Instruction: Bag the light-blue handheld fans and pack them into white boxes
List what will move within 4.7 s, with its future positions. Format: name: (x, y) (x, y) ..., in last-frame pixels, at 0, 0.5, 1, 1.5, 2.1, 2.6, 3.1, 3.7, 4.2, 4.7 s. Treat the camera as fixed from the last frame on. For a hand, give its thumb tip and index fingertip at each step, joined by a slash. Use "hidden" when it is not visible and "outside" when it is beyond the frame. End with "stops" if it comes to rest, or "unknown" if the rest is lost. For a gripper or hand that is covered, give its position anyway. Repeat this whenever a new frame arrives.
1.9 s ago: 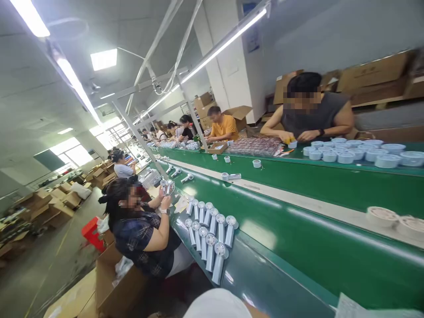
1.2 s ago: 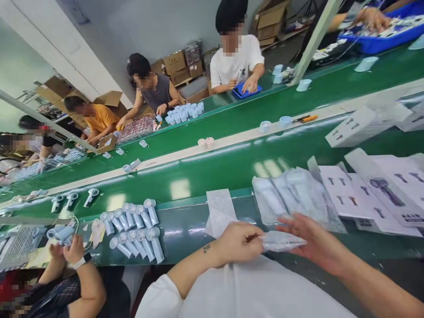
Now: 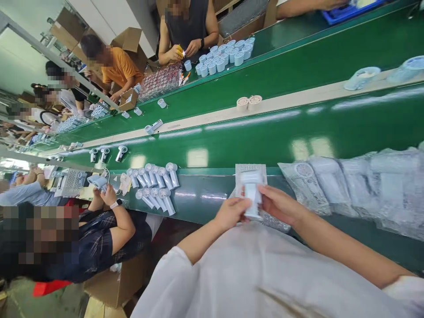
light-blue handheld fan: (251, 193) (311, 214) (287, 217) (290, 220) (294, 218) (288, 196) (284, 180) stops
clear bubble bag: (251, 175) (252, 182) (259, 178) (254, 183) (263, 189) (276, 206) (282, 179) stops
light-blue handheld fan: (173, 174) (173, 174) (173, 174) (173, 174) (173, 174) (173, 174) (211, 177) (298, 184) (321, 250) hidden
clear bubble bag: (273, 221) (273, 221) (273, 221) (273, 221) (273, 221) (273, 221) (273, 221) (264, 195) (262, 199) (319, 220)
left hand: (244, 197)/(242, 209) (243, 199)/(246, 202) (252, 189)/(252, 192) (273, 210)/(271, 210) (269, 209)/(273, 214) (315, 247)/(323, 252) unknown
right hand: (256, 184)/(250, 186) (309, 201)/(299, 204) (277, 200)/(270, 202) (280, 200)/(288, 202) (292, 207)/(296, 212) (289, 205)/(285, 207) (284, 187)/(282, 179) (291, 176)/(289, 177) (324, 237)/(303, 224) unknown

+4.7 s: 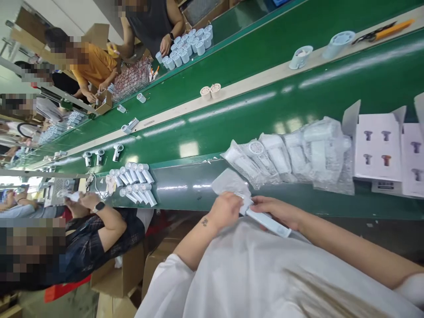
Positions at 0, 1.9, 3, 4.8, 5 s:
light-blue fan in bubble bag: (320, 150) hidden hidden (315, 142) (387, 76)
left hand: (234, 202)/(236, 201) (339, 123)/(313, 126) outside (348, 146)/(322, 146) (415, 91)/(390, 82)

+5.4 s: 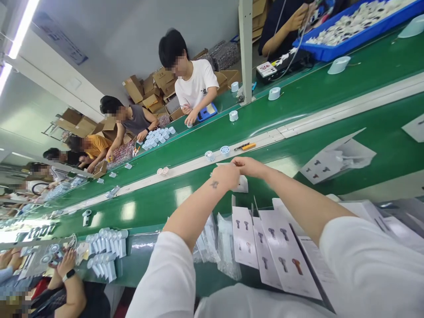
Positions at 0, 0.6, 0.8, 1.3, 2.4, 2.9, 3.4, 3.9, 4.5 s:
light-blue fan in bubble bag: (222, 194) (240, 181) (245, 176) (249, 182) (244, 187) (244, 187) (244, 187) (244, 187) hidden
light-blue fan in bubble bag: (227, 247) (227, 247) (227, 247) (227, 247) (227, 239) (198, 200) (203, 194) (209, 188) (209, 188)
white fan box: (240, 181) (240, 179) (244, 175) (250, 181) (260, 177) stops
white fan box: (244, 236) (244, 236) (244, 236) (234, 229) (210, 182) (204, 189) (217, 189) (210, 188) (219, 186)
left hand: (231, 183)/(234, 177) (238, 177)/(238, 177) (232, 189)/(228, 190) (217, 199)/(218, 201) (238, 272)/(231, 244) (184, 216)/(185, 207) (220, 188)/(215, 179) (219, 234)/(208, 228) (213, 243)/(205, 233)
right hand: (230, 171)/(234, 170) (240, 168)/(242, 165) (247, 165)/(247, 162) (247, 174)/(245, 169) (213, 176)/(215, 177) (205, 183)/(209, 184) (215, 178)/(218, 180) (214, 175)/(216, 173) (244, 208)/(245, 201)

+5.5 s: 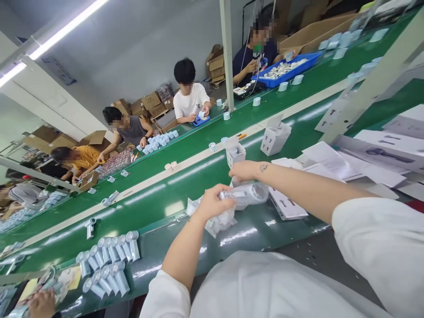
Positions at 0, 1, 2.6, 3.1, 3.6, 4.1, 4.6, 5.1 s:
light-blue fan in bubble bag: (244, 194) (229, 188) hidden hidden hidden hidden hidden hidden
light-blue fan in bubble bag: (225, 195) (225, 195) (225, 195) (220, 202) (216, 201) (228, 180) (241, 178) (263, 182)
white fan box: (244, 182) (246, 190) (204, 156) (211, 157) stops
white fan box: hidden hidden (313, 158) (314, 134) (271, 175) (242, 203) (244, 206) (248, 204)
left hand: (233, 202)/(232, 193) (216, 187)/(212, 188) (203, 174)/(199, 172) (230, 219)/(236, 218) (222, 217)/(229, 218) (212, 194)/(204, 189) (224, 186)/(220, 178) (244, 201)/(245, 191)
right hand: (238, 183)/(235, 180) (235, 199)/(228, 183) (301, 144)/(312, 142) (291, 138)/(309, 129) unknown

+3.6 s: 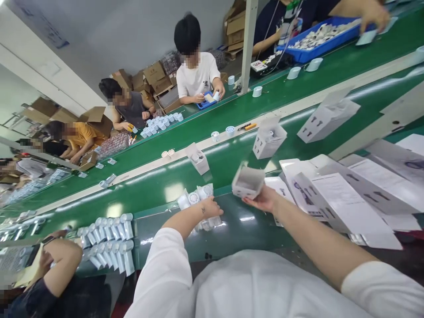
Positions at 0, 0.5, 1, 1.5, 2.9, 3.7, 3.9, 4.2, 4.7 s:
light-blue fan in bubble bag: hidden hidden hidden hidden (199, 207) (206, 210) (206, 197) (215, 189) (231, 208)
light-blue fan in bubble bag: (207, 201) (215, 190) (227, 187) (247, 198) hidden hidden hidden hidden hidden
white fan box: (273, 174) (240, 200) (247, 205) (260, 207) (186, 166) stops
white fan box: hidden hidden hidden hidden hidden (314, 178) (268, 167) (230, 197) (238, 214)
left hand: (213, 214)/(220, 215) (202, 197)/(194, 190) (217, 188)/(215, 177) (237, 208)/(240, 196) (213, 226)/(208, 213) (202, 213)/(202, 209) (195, 198)/(190, 194) (204, 191)/(198, 187) (235, 207)/(231, 195)

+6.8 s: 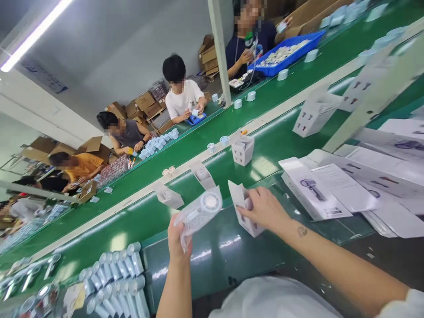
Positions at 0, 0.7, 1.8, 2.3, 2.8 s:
light-blue handheld fan: (199, 213) (224, 231) (244, 230) (243, 228) hidden
clear bubble bag: (199, 213) (223, 230) (242, 229) (242, 228) hidden
white fan box: (246, 209) (230, 233) (253, 231) (252, 232) (218, 239)
left hand: (183, 223)/(185, 217) (214, 228)/(212, 235) (232, 235)/(226, 227) (238, 238)/(236, 231) (241, 248)/(238, 243)
right hand: (239, 205)/(247, 199) (233, 240)/(235, 243) (261, 244)/(256, 248) (253, 244)/(229, 220) (241, 257)/(225, 237)

